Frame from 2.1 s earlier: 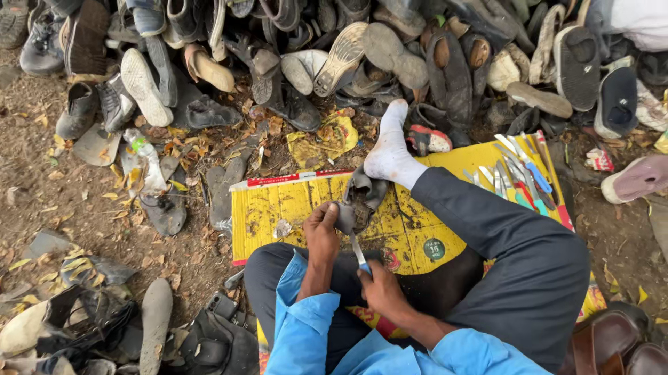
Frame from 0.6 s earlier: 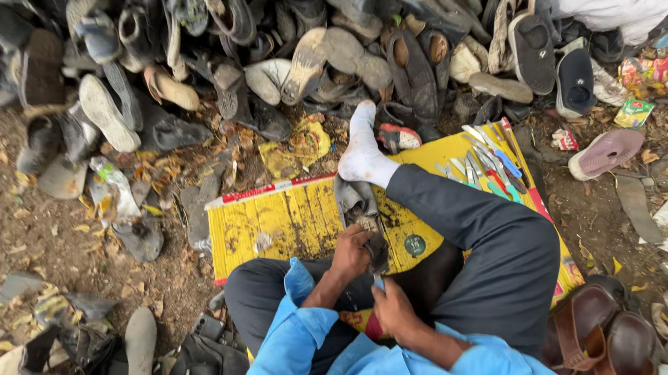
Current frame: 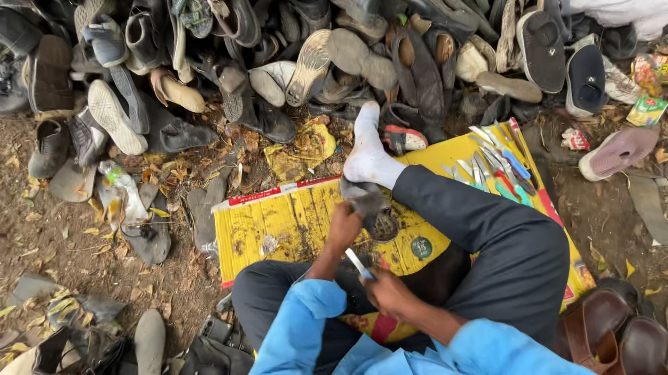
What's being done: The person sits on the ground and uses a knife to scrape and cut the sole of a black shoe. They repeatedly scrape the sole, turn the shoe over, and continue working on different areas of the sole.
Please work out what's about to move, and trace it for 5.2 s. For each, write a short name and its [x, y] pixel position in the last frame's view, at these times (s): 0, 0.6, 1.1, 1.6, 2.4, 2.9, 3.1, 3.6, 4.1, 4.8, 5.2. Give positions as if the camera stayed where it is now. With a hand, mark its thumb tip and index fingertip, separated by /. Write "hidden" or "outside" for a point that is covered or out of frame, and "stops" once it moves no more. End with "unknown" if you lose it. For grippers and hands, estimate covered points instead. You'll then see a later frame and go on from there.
blue-handled knife: [362, 270] [414, 256] [410, 260] [359, 219] [362, 233] [353, 217] [358, 231] [354, 244] [347, 269] [369, 243] [374, 241]
worn gray-black shoe: [371, 208] [369, 220] [311, 230] [306, 230] [321, 225] [324, 220] [324, 222] [329, 213] [326, 217] [340, 207] [346, 208]
left hand: [363, 215]/[367, 209] [373, 259]/[374, 256] [340, 204]/[334, 205] [337, 205]/[335, 201] [342, 191]/[339, 204] [340, 214]/[337, 215] [339, 215]/[337, 215] [335, 215]/[336, 215] [318, 212]/[315, 215] [356, 220]/[349, 230] [361, 218]/[355, 227]
right hand: [365, 283]/[363, 281] [411, 265]/[404, 266] [408, 272]/[402, 273] [358, 222]/[357, 226] [363, 234]/[359, 228] [354, 222]/[360, 229] [356, 232]/[361, 234] [353, 243]/[356, 241] [348, 274]/[353, 273] [367, 247]/[370, 248] [372, 243]/[374, 246]

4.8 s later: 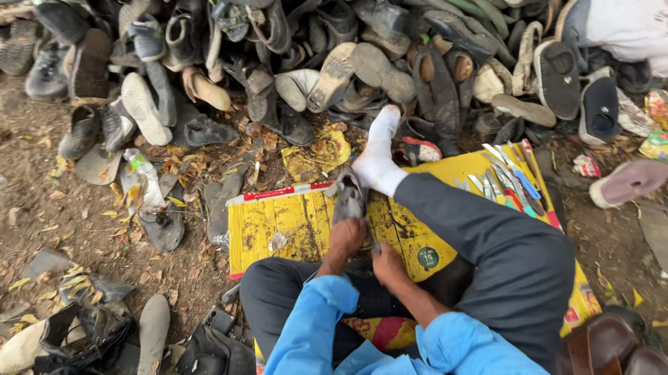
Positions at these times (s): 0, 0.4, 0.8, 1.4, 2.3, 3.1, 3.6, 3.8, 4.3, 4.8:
blue-handled knife: [376, 246] [381, 244] [377, 246] [378, 272] [393, 256] [379, 275] [373, 276] [376, 274] [376, 269] [353, 193]
worn gray-black shoe: [350, 208] [356, 210] [357, 208] [358, 208] [362, 209] [367, 218] [354, 213] [345, 216] [341, 212] [343, 221]
left hand: [365, 223]/[357, 232] [370, 220]/[364, 229] [363, 216]/[361, 231] [361, 214]/[360, 230] [360, 211]/[358, 224] [366, 218]/[364, 227] [341, 216]/[343, 221] [331, 223]/[326, 228] [356, 205]/[339, 182] [347, 199]/[335, 195]
right hand: [374, 250]/[376, 251] [379, 246]/[380, 249] [377, 249]/[377, 248] [376, 274]/[373, 276] [392, 267]/[389, 274] [373, 280]/[372, 289] [370, 279]/[365, 290] [377, 280]/[369, 286] [379, 276]/[376, 266] [359, 202]/[356, 190]

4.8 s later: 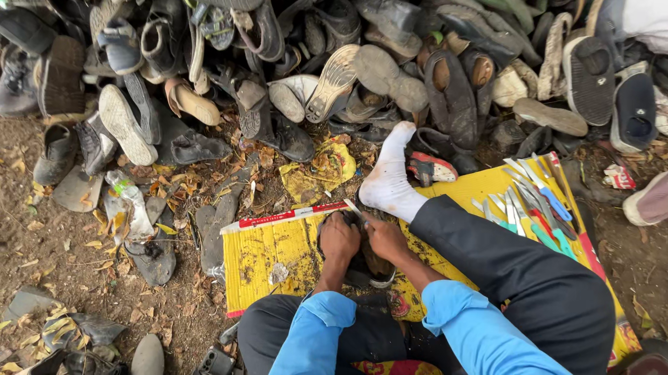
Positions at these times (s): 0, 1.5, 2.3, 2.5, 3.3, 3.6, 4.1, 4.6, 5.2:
blue-handled knife: [360, 216] [368, 265] [368, 284] [359, 281] [400, 268] [393, 272] [434, 259] [390, 283] [388, 274]
worn gray-black shoe: [350, 248] [342, 267] [341, 295] [343, 303] hidden hidden hidden hidden hidden
dirty detached shoe sole: hidden [373, 237] [373, 237] [373, 237] [373, 237] [371, 238] [135, 209] hidden hidden
dusty black shoe: [254, 110] [254, 110] [254, 110] [254, 110] [254, 110] [254, 110] [254, 110] [254, 110] [334, 193]
left hand: [355, 223]/[340, 218] [335, 252]/[329, 259] [346, 293]/[338, 301] [341, 302]/[333, 309] outside/[221, 369] [369, 279]/[368, 285] [106, 228]/[120, 226] [260, 137]/[237, 139] [298, 210]/[315, 215]
right hand: [367, 226]/[364, 212] [382, 283]/[373, 261] [381, 296]/[366, 277] [383, 302]/[369, 291] [391, 282]/[405, 274] [389, 294]/[393, 282] [428, 273]/[431, 273] [389, 294]/[395, 294] [386, 286]/[391, 285]

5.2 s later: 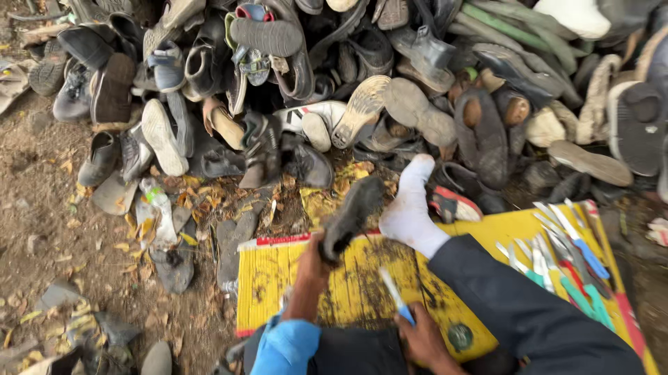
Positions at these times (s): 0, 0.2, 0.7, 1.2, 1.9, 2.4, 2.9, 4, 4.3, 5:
blue-handled knife: [401, 304] [408, 291] [415, 305] [390, 336] [371, 306] [383, 320] [382, 322] [409, 330] [412, 344] [408, 332]
dusty black shoe: [352, 217] [351, 265] [343, 276] [368, 270] [365, 280] [365, 281] [366, 279] [395, 283] [400, 285] [414, 291]
left hand: [315, 229]/[332, 236] [314, 275]/[340, 279] [334, 302]/[324, 289] [351, 287]/[348, 279] [356, 301]/[354, 297] [357, 304]/[360, 296] [361, 303]/[359, 295] [413, 305]/[411, 299] [419, 300]/[418, 294] [402, 307]/[420, 295]
right hand: [398, 317]/[404, 317] [403, 306]/[409, 306] [416, 319]/[416, 317] [396, 354]/[397, 346] [387, 316]/[390, 315] [394, 334]/[392, 319] [393, 336]/[393, 326] [409, 332]/[404, 338] [410, 354]/[410, 351] [401, 339]/[398, 340]

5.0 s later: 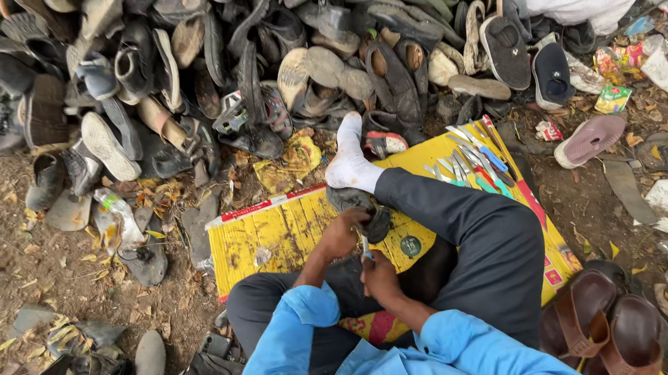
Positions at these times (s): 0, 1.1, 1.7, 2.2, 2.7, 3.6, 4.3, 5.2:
blue-handled knife: [366, 250] [357, 237] [343, 259] [345, 242] [354, 225] [353, 245] [357, 262] [329, 207]
dusty black shoe: [360, 210] [319, 234] [319, 229] [319, 210] [317, 204] [324, 214] [331, 215] [318, 227]
left hand: [356, 230]/[368, 217] [341, 208]/[338, 206] [325, 207]/[327, 208] [333, 214]/[306, 207] [337, 205]/[306, 202] [331, 201]/[312, 208] [313, 207]/[313, 211] [295, 232]/[295, 235]
right hand: [361, 256]/[361, 260] [357, 240]/[358, 234] [345, 265]/[348, 263] [347, 247]/[348, 243] [359, 228]/[354, 220] [351, 252]/[356, 252] [350, 267]/[350, 271] [338, 214]/[333, 204]

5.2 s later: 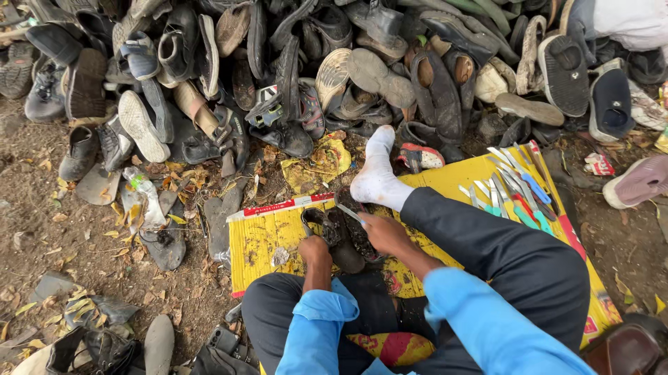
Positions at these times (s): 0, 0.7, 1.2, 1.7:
blue-handled knife: [357, 218] [348, 220] [361, 251] [362, 263]
left hand: [316, 235]/[317, 239] [312, 236]/[305, 234] [308, 245]/[300, 241] [310, 253]/[298, 248]
right hand: [365, 226]/[361, 215] [360, 229]/[355, 223] [370, 261]/[364, 256] [376, 269]/[375, 267]

